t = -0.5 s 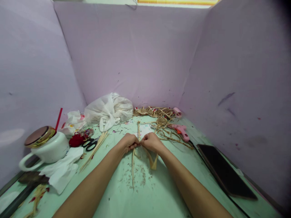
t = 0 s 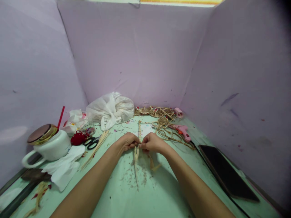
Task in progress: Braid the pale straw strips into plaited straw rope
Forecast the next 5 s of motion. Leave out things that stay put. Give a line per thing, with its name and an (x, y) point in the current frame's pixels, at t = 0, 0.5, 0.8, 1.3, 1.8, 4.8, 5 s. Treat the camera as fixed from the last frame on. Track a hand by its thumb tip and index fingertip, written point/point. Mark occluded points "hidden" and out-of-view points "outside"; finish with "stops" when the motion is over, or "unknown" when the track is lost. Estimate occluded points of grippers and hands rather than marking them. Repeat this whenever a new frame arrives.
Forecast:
left hand: (139, 142)/(137, 142) (139, 143)/(138, 143) (138, 144)/(137, 145) (140, 149)/(141, 149) (140, 143)/(141, 144) (142, 140)/(142, 141) (138, 143)/(139, 143)
right hand: (142, 146)/(143, 149) (141, 142)/(141, 144) (141, 143)/(143, 144) (142, 143)/(144, 143) (142, 142)/(143, 143) (136, 130)/(136, 130) (142, 140)/(141, 144)

